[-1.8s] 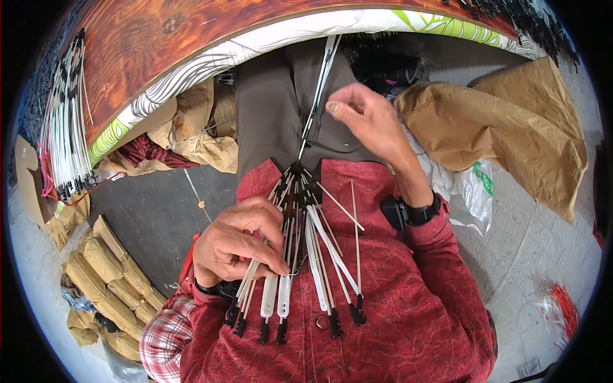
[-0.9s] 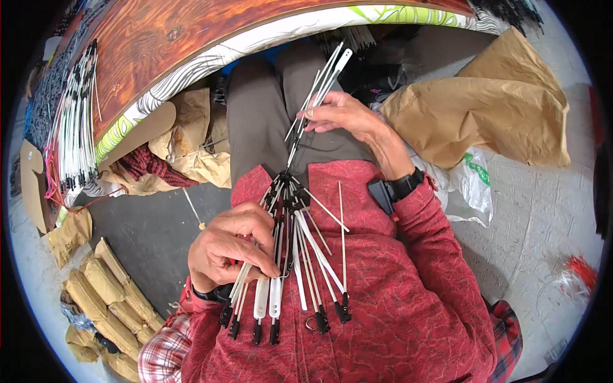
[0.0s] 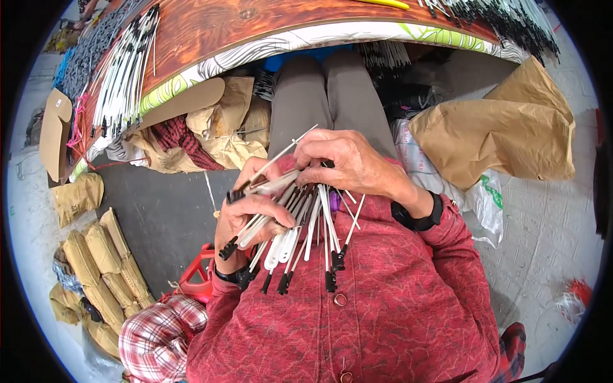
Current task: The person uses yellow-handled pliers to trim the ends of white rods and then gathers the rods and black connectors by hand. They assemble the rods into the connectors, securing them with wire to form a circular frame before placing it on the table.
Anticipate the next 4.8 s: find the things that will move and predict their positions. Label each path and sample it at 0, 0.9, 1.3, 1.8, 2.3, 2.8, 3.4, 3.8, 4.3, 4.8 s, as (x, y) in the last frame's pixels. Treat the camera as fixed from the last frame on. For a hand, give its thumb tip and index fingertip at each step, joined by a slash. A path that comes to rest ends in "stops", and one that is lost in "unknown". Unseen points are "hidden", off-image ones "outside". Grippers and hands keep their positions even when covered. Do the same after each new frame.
bundle of white rods with black joints: (297, 218) (299, 163) (331, 143) (333, 148) (332, 154) (331, 157) (324, 158) (324, 157) (316, 164) (313, 168)
left hand: (294, 239)/(291, 222) (298, 178)/(299, 163) (329, 157)/(332, 140) (332, 163)/(335, 143) (335, 166)/(334, 148) (331, 172)/(328, 151) (327, 167)/(323, 141) (304, 165)/(307, 144) (287, 152)/(282, 134) (293, 164)/(286, 154)
right hand: (304, 181)/(306, 165) (360, 191)/(318, 147) (355, 142)/(338, 115) (349, 148)/(339, 134) (342, 169)/(346, 143) (338, 163)/(335, 141) (330, 160)/(323, 142) (324, 159)/(318, 138) (325, 171)/(312, 152) (326, 173)/(310, 155)

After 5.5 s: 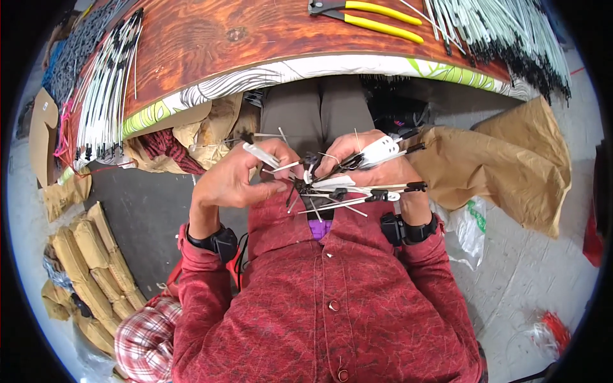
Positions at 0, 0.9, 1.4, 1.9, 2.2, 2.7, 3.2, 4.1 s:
bundle of white rods with black joints: (326, 180) (317, 195) (305, 199) (295, 203) (294, 201) (294, 202) (294, 204) (288, 221)
left hand: (286, 193)/(283, 177) (292, 186)/(295, 176) (290, 193)/(290, 183) (283, 181)/(275, 179) (284, 180)/(277, 177) (284, 182)/(279, 177) (287, 183)/(279, 178) (287, 209)/(284, 195)
right hand: (332, 186)/(325, 171) (322, 214)/(314, 196) (305, 212)/(296, 190) (295, 209)/(288, 181) (295, 203)/(293, 177) (293, 202)/(294, 181) (297, 204)/(293, 180) (291, 224)/(288, 199)

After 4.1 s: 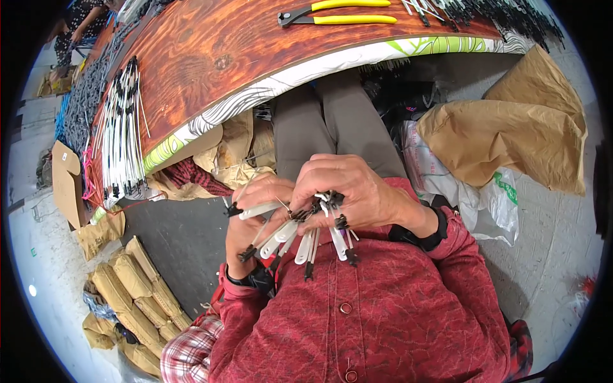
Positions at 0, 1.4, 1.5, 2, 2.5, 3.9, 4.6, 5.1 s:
bundle of white rods with black joints: (302, 225) (308, 211) (311, 210) (316, 213) (314, 222) (311, 204) (336, 167) (324, 182)
left hand: (300, 214)/(296, 202) (307, 219)/(299, 203) (309, 216)/(302, 199) (314, 219)/(310, 203) (313, 224)/(303, 210) (282, 236)/(296, 201) outside outside
right hand: (305, 227)/(297, 205) (316, 204)/(311, 188) (316, 206)/(313, 188) (327, 209)/(324, 192) (321, 219)/(317, 198) (314, 199)/(312, 185) (328, 171)/(323, 161) (322, 184)/(315, 176)

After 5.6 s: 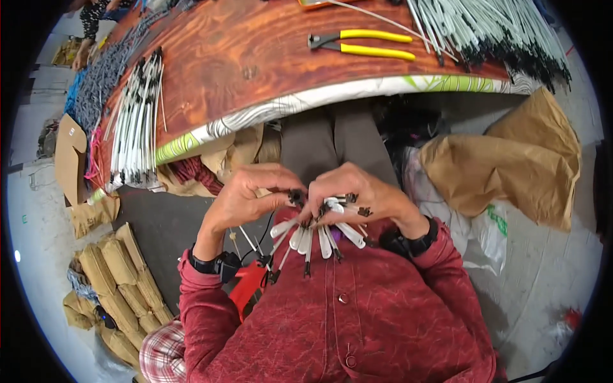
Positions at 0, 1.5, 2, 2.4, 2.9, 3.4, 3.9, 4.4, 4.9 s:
bundle of white rods with black joints: (314, 226) (312, 228) (312, 237) (303, 238) (303, 238) (301, 240) (302, 238) (301, 234) (299, 234)
black round slotted connector: (295, 196) (305, 211) (305, 221) (297, 219) (294, 220) (292, 225) (293, 220) stops
left hand: (291, 206)/(299, 193) (294, 212)/(304, 199) (288, 230)/(303, 215) (286, 226)/(292, 211) (289, 237)/(288, 215) (284, 246)/(289, 218) (279, 229)/(290, 211) (290, 233)/(289, 211) (288, 231)/(288, 208)
right hand: (319, 226)/(310, 213) (315, 225)/(317, 201) (313, 230)/(317, 208) (301, 231)/(308, 208) (304, 230)/(307, 204) (302, 231)/(308, 209) (303, 228)/(302, 209) stops

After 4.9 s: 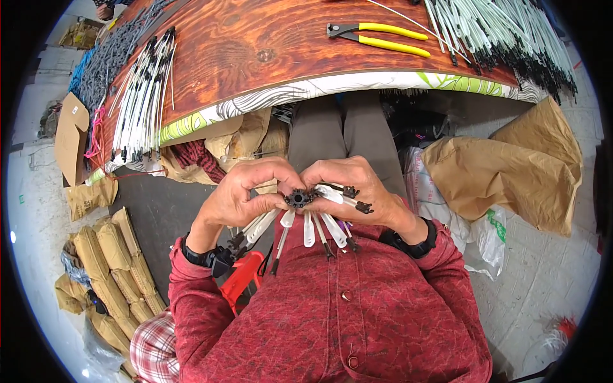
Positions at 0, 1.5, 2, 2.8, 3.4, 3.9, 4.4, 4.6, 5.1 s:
bundle of white rods with black joints: (305, 216) (305, 217) (296, 178) (283, 181) (280, 184) (283, 187) (285, 180) (282, 183) (279, 171)
black round slotted connector: (298, 198) (297, 205) (294, 168) (285, 171) (283, 174) (285, 180) (285, 173) (282, 176) (276, 163)
left hand: (294, 212)/(295, 189) (286, 199)/(298, 146) (283, 221)/(269, 193) (287, 199)/(279, 162) (293, 189)/(280, 162) (292, 191)/(282, 166) (293, 183)/(283, 161) (292, 186)/(280, 165) (290, 176)/(283, 156)
right hand: (306, 209)/(308, 187) (307, 218)/(308, 199) (294, 183)/(307, 167) (291, 184)/(300, 165) (299, 185)/(298, 168) (307, 185)/(305, 170) (304, 180)/(306, 170) (302, 180)/(302, 171) (306, 178)/(302, 163)

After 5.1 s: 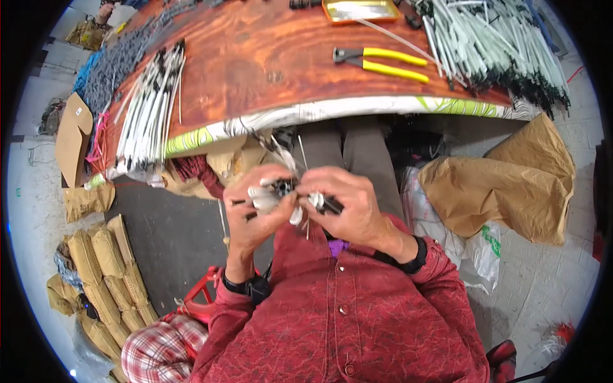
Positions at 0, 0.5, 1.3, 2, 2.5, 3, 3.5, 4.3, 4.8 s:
bundle of white rods with black joints: (284, 194) (306, 227) (308, 210) (306, 203) (306, 211) (309, 211) (306, 207) (306, 221) (304, 213)
black round slotted connector: (283, 187) (303, 222) (304, 204) (302, 196) (302, 203) (304, 203) (303, 199) (304, 213) (301, 204)
left hand: (295, 199)/(288, 180) (304, 232)/(309, 212) (304, 223)/(311, 193) (300, 216)/(299, 187) (309, 220)/(309, 188) (307, 215)/(312, 185) (305, 213)/(301, 185) (309, 228)/(307, 197) (297, 223)/(302, 190)
right hand: (309, 202)/(307, 188) (330, 226)/(317, 212) (313, 217)/(306, 195) (312, 211)/(309, 189) (315, 211)/(308, 189) (316, 211)/(313, 189) (316, 209)/(317, 192) (314, 216)/(312, 199) (308, 214)/(303, 194)

